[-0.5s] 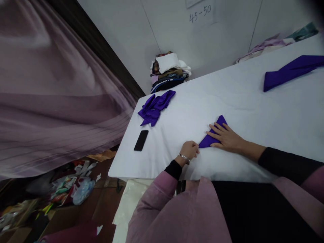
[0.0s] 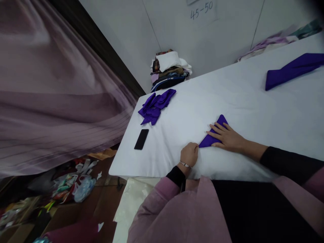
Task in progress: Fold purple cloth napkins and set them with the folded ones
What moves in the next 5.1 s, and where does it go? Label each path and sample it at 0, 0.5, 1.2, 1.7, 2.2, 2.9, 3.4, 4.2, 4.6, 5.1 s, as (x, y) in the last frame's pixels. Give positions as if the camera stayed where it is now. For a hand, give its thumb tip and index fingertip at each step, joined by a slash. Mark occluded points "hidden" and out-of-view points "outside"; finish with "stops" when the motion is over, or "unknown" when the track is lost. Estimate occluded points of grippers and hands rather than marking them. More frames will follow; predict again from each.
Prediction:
left hand: (197, 148)/(200, 148) (199, 147)/(200, 148) (199, 146)/(199, 141) (223, 154)/(211, 135) (231, 152)/(215, 133) (232, 151)/(215, 134) (234, 147)/(217, 130) (234, 148)/(218, 131) unknown
right hand: (212, 145)/(206, 132) (212, 145)/(206, 133) (212, 145)/(207, 133) (212, 143)/(206, 133) (215, 136)/(210, 124) (216, 127)/(210, 117) (217, 121)/(211, 115) (205, 124)/(200, 116) (216, 113)/(210, 109) (214, 118)/(216, 118)

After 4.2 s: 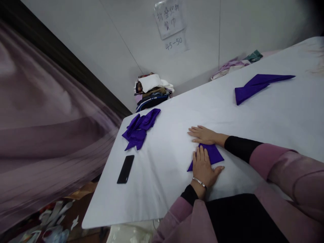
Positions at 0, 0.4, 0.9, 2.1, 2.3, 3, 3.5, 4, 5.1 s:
purple cloth napkin: (207, 153) (207, 152) (207, 152) (209, 145) (209, 145) (208, 145) (204, 147) (204, 148) (209, 146)
right hand: (193, 143)/(187, 134) (200, 131)/(195, 127) (200, 135)/(202, 135) (228, 149)/(220, 148) (217, 152)/(208, 143) (211, 160)/(211, 141) (213, 160)/(213, 143) stops

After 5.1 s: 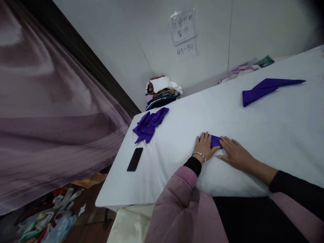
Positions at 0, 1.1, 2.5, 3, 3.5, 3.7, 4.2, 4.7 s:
left hand: (220, 146)/(212, 134) (214, 144)/(208, 134) (213, 144)/(209, 134) (213, 144)/(208, 133) (213, 144)/(210, 133) (216, 145)/(209, 134) (205, 143)/(199, 136) unknown
right hand: (218, 156)/(217, 140) (216, 154)/(212, 136) (220, 151)/(215, 132) (221, 157)/(215, 139) (216, 150)/(213, 132) (213, 154)/(211, 138) (225, 156)/(220, 141) (226, 154)/(220, 139)

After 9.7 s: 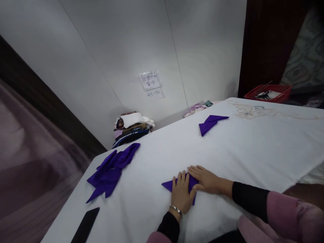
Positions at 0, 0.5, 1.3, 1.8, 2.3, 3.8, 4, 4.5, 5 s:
purple cloth napkin: (186, 184) (187, 183) (189, 180) (189, 181) (189, 182) (188, 183) (188, 183) (188, 183) (191, 176)
left hand: (194, 188)/(189, 173) (195, 187)/(189, 174) (196, 187)/(189, 174) (197, 188)/(190, 173) (193, 180)/(187, 169) (187, 164)/(188, 166) (187, 163)/(188, 164) (188, 162)/(189, 164) (185, 176)/(183, 168)
right hand: (193, 190)/(186, 171) (198, 183)/(192, 165) (209, 171)/(205, 162) (198, 171)/(200, 176) (194, 170)/(201, 173) (187, 162)/(192, 167) (187, 162)/(191, 167) (187, 162)/(185, 161) (194, 159)/(196, 160)

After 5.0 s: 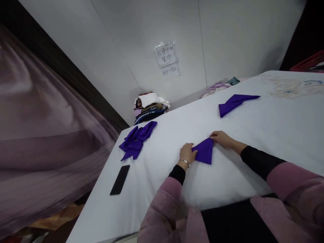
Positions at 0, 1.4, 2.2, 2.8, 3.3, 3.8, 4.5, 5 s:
purple cloth napkin: (204, 152) (205, 151) (203, 151) (207, 153) (211, 149) (224, 153) (231, 126) (228, 118)
left hand: (198, 151)/(196, 145) (184, 153)/(186, 150) (212, 151)/(209, 143) (209, 141)/(208, 141) (211, 136)/(210, 137) (219, 132)/(220, 135) (224, 125)/(221, 125) (221, 117)/(217, 117)
right hand: (209, 138)/(210, 139) (214, 136)/(213, 138) (213, 136)/(212, 134) (213, 136)/(210, 132) unknown

